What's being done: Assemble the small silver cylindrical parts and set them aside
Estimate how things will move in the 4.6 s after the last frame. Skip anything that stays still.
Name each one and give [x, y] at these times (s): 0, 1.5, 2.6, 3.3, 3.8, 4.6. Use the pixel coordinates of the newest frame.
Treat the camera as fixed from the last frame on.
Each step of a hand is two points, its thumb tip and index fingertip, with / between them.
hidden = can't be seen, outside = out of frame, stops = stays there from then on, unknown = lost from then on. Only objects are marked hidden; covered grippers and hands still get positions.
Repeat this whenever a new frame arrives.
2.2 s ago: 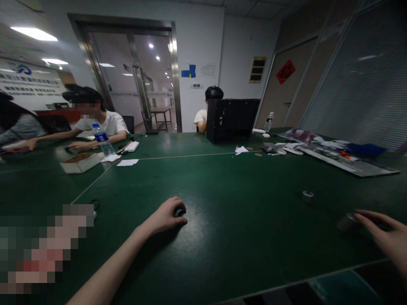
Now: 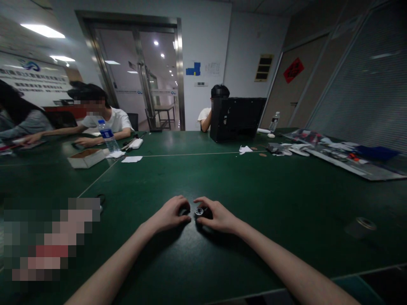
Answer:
left hand: [191, 219]/[191, 211] [199, 220]/[196, 214] [197, 218]/[195, 213] [197, 221]/[195, 215] [197, 220]/[195, 214] [200, 219]/[194, 214]
right hand: [200, 223]/[193, 204] [202, 202]/[196, 204] [204, 210]/[195, 201] [202, 213]/[193, 205] [202, 212]/[194, 204] [201, 201]/[198, 213]

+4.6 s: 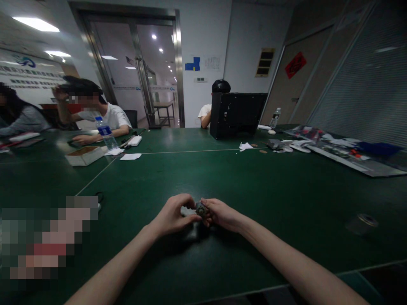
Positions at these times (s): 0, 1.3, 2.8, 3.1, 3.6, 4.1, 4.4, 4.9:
small silver cylindrical motor: [202, 209] [200, 209] [196, 208] [194, 205] [194, 207] [194, 212] [195, 212] [197, 206]
left hand: [199, 217]/[193, 211] [197, 216]/[194, 214] [199, 218]/[195, 214] [199, 215]/[198, 210] [198, 218]/[201, 206] [197, 226]/[203, 214] [196, 225]/[202, 213] [198, 218]/[201, 205]
right hand: [201, 199]/[197, 211] [200, 201]/[197, 208] [196, 215]/[196, 197] [199, 213]/[195, 198] [198, 215]/[191, 200] [199, 226]/[190, 205] [198, 224]/[193, 205] [200, 217]/[198, 202]

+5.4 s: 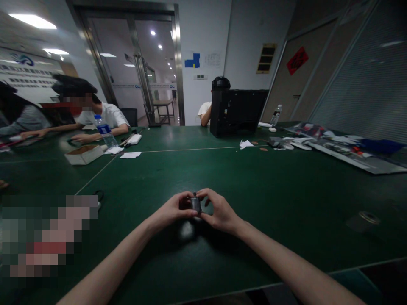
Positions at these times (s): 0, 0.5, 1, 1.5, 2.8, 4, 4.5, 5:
small silver cylindrical motor: [196, 204] [195, 204] [196, 209] [198, 200] [195, 209] [194, 210] [194, 210] [202, 198]
left hand: [198, 215]/[199, 203] [196, 214]/[199, 202] [194, 216]/[199, 199] [196, 206]/[196, 197] [195, 217]/[197, 210] [196, 218]/[196, 209] [197, 218]/[195, 207] [200, 227]/[197, 202]
right hand: [200, 214]/[197, 199] [198, 216]/[197, 190] [200, 211]/[192, 197] [199, 202]/[199, 193] [197, 214]/[193, 208] [206, 216]/[202, 210] [197, 218]/[192, 206] [205, 203]/[202, 194]

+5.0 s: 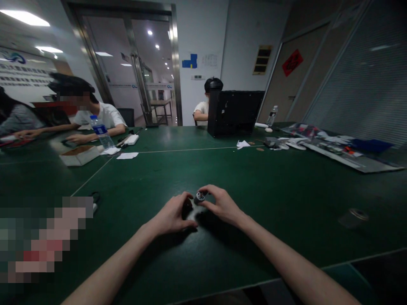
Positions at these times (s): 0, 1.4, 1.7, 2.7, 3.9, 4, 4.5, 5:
small silver cylindrical motor: [200, 198] hidden [321, 199] stops
tiny metal gear: hidden [202, 213] [202, 213] [195, 204] [193, 207] stops
left hand: [198, 227]/[195, 202] [198, 229]/[196, 200] [198, 228]/[196, 207] [196, 226]/[195, 209] stops
right hand: [202, 203]/[200, 194] [299, 189]/[298, 178] [221, 212]/[214, 204] [197, 202]/[196, 204] [197, 213]/[195, 207] [197, 213]/[195, 207] [197, 210]/[193, 207] [196, 210]/[193, 208]

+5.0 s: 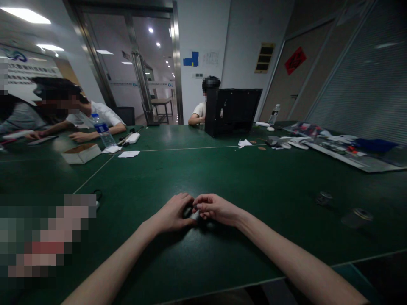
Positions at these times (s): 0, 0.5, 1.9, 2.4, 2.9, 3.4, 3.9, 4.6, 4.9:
larger silver cylindrical motor: [357, 218] [357, 218] [357, 218] [357, 218] [356, 217] [230, 211] [200, 214] stops
right hand: [198, 209]/[195, 206] [245, 206]/[241, 203] [329, 189]/[327, 190] [332, 193]/[331, 191] [348, 211]/[349, 208] [236, 215]/[226, 204] [202, 228]/[192, 206] [195, 232]/[193, 213] [196, 231]/[195, 216]

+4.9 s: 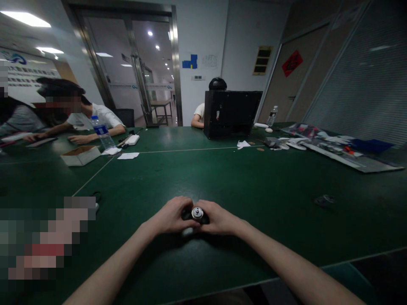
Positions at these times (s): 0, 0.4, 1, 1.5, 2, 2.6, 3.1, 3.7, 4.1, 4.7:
left hand: [200, 225]/[193, 214] [199, 224]/[193, 214] [199, 226]/[193, 214] [199, 225]/[194, 214] [198, 225]/[195, 213] [199, 224]/[196, 215] [197, 224]/[198, 213] [198, 227]/[197, 213] [198, 223]/[199, 212] [197, 208]/[198, 212]
right hand: [196, 232]/[194, 217] [199, 227]/[195, 218] [195, 230]/[194, 216] [199, 219]/[195, 208] [197, 214]/[194, 212] [198, 212]/[196, 213] [200, 221]/[193, 208] [197, 222]/[194, 209] [198, 220]/[193, 201] [199, 229]/[193, 194]

